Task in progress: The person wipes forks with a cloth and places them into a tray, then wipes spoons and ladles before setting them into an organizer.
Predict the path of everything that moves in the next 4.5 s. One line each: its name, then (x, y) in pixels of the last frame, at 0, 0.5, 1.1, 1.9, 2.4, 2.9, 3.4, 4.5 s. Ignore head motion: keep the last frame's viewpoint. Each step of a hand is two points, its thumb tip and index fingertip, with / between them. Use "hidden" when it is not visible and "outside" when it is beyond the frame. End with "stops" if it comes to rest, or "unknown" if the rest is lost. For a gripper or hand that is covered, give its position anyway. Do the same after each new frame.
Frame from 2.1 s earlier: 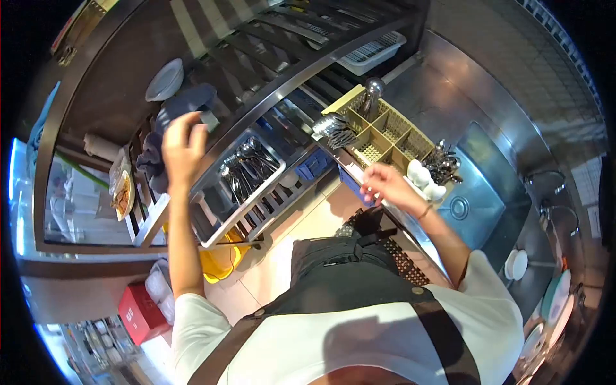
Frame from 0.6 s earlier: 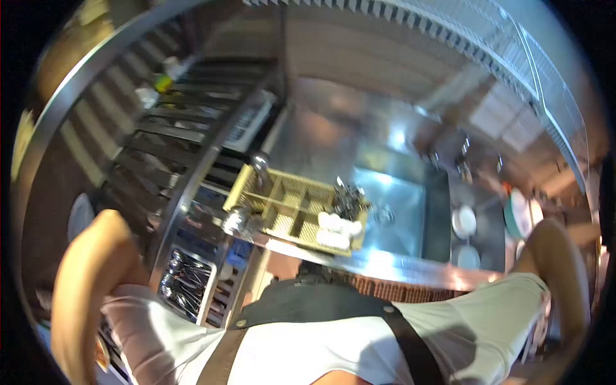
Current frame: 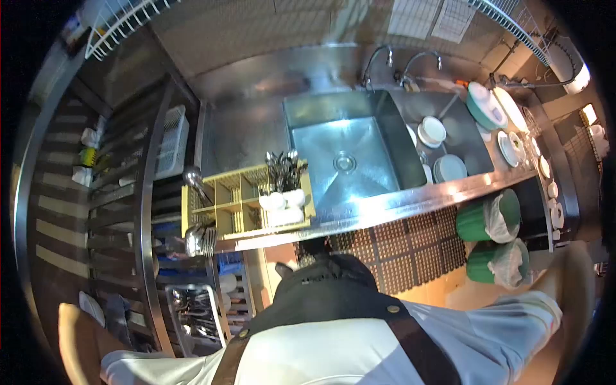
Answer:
grey-blue cloth: (117, 316) (117, 316) (117, 316) (117, 316) (117, 316) (117, 316) (117, 316) (119, 340)
bunch of steel ladles: (196, 241) (196, 241) (196, 241) (196, 241) (196, 241) (199, 231) (197, 224) (162, 191)
left hand: outside outside (119, 329)/(126, 336) (290, 320)/(289, 316) (221, 290)/(203, 280) (190, 243)/(193, 226) (186, 236)/(191, 220) (131, 338)/(125, 337)
right hand: outside outside outside (375, 282)/(377, 284) (329, 263)/(334, 265) (201, 218)/(195, 218) (207, 229)/(194, 224) (148, 202)/(155, 209)

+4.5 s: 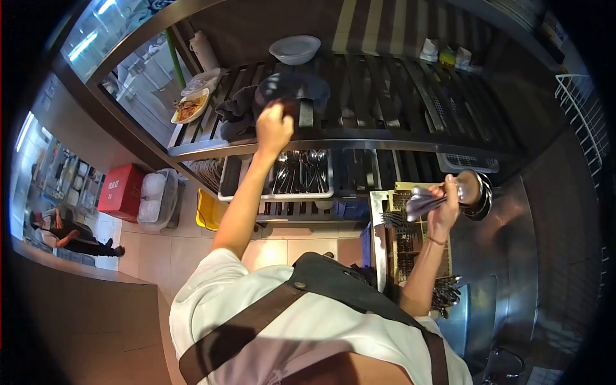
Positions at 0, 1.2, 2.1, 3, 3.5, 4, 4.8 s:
grey-blue cloth: (287, 93) (235, 216) (255, 301) (256, 290) (308, 321) (297, 336) (285, 307)
bunch of steel ladles: (460, 195) (350, 158) (256, 240) (301, 277) (304, 272) (310, 269) (297, 281)
left hand: (291, 112)/(293, 103) (155, 217)/(157, 205) (229, 303)/(214, 286) (246, 291)/(238, 279) (305, 327)/(319, 294) (254, 338)/(284, 333) (295, 315)/(291, 298)
right hand: (451, 177)/(445, 184) (303, 174)/(294, 157) (237, 269)/(233, 265) (277, 295)/(273, 292) (283, 319)/(276, 318) (293, 291)/(298, 299) (280, 302)/(273, 300)

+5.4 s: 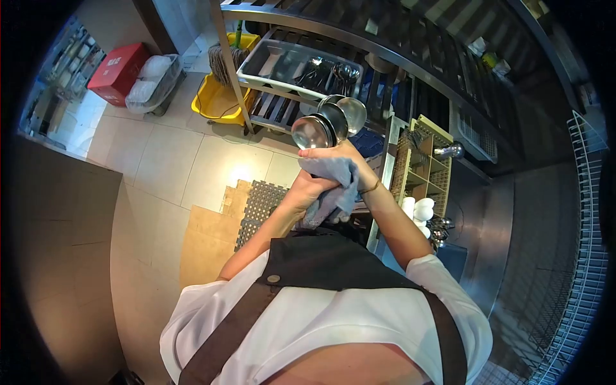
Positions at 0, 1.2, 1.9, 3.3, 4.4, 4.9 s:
grey-blue cloth: (332, 188) (322, 181) (308, 184) (346, 301) (230, 175) (180, 95)
bunch of steel ladles: (325, 127) (302, 129) (296, 121) (368, 252) (229, 112) (120, 29)
steel ladle: hidden (338, 109) (421, 105) hidden hidden hidden
left hand: (338, 182)/(336, 163) (323, 165)/(328, 160) (302, 167)/(310, 161) (348, 281)/(355, 277) (231, 158)/(244, 149) (126, 61)/(143, 51)
right hand: (307, 155)/(305, 140) (329, 140)/(326, 145) (405, 133)/(390, 132) (428, 371)/(434, 356) (257, 114)/(259, 95) (257, 153)/(257, 147)

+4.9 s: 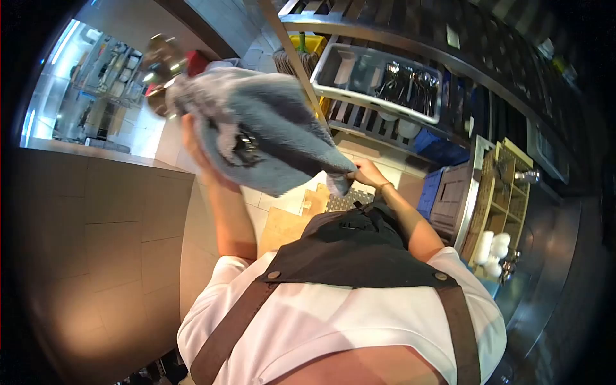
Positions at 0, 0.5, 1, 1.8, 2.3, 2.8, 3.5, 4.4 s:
grey-blue cloth: (260, 130) (264, 121) (243, 119) (244, 70) (288, 49) (290, 77) (353, 95) (382, 97)
bunch of steel ladles: (164, 77) (72, 110) hidden hidden (114, 32) (109, 57) (216, 52) (328, 75)
left hand: (187, 115)/(204, 96) (118, 122)/(108, 115) unknown
right hand: (345, 177)/(344, 170) (369, 120)/(370, 119) (382, 112)/(371, 124) (378, 78)/(379, 73) (408, 61)/(401, 60) (404, 92)/(391, 89) (459, 121)/(448, 107) (384, 88)/(380, 75)

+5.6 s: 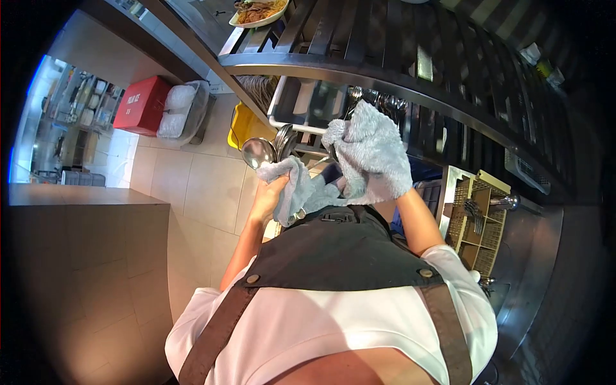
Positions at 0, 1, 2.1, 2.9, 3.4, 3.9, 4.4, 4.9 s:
grey-blue cloth: (354, 166) (303, 147) (318, 153) (309, 145) (312, 141) (320, 132) (320, 130) (312, 135)
bunch of steel ladles: (269, 150) (265, 125) (283, 131) (272, 124) (276, 120) (267, 124) (265, 127) (271, 124)
steel ladle: hidden (318, 111) (324, 113) (317, 89) (317, 89) hidden hidden hidden
steel ladle: hidden hidden hidden hidden (295, 110) (329, 112) (324, 108) (319, 105)
left hand: (288, 176)/(291, 166) (278, 149)/(284, 144) (299, 150)/(303, 146) (284, 142)/(291, 140) (295, 141)/(300, 134) (287, 150)/(293, 141) stops
right hand: (353, 141)/(345, 132) (309, 130)/(312, 132) (310, 131)/(317, 130) (307, 131)/(313, 124) (305, 123)/(306, 118) (326, 97)/(315, 88) (304, 94)/(305, 84) (304, 111)/(304, 108)

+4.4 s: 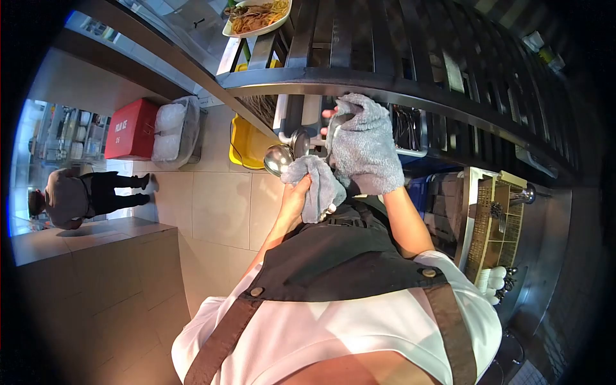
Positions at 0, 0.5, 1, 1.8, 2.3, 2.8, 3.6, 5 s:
grey-blue cloth: (354, 156) (343, 160) (336, 159) (334, 165) (340, 164) (347, 155) (339, 168) (333, 167)
steel ladle: (354, 130) (344, 124) (337, 119) (339, 103) stops
steel ladle: hidden hidden hidden hidden (331, 126) (336, 124) (343, 122) (316, 134)
right hand: (338, 121)/(336, 107) (336, 138)/(335, 133) (322, 132)/(322, 132) (332, 142)/(335, 142) (331, 146)/(328, 139) (347, 138)/(346, 128) (333, 145)/(335, 143) (322, 155)/(321, 152)

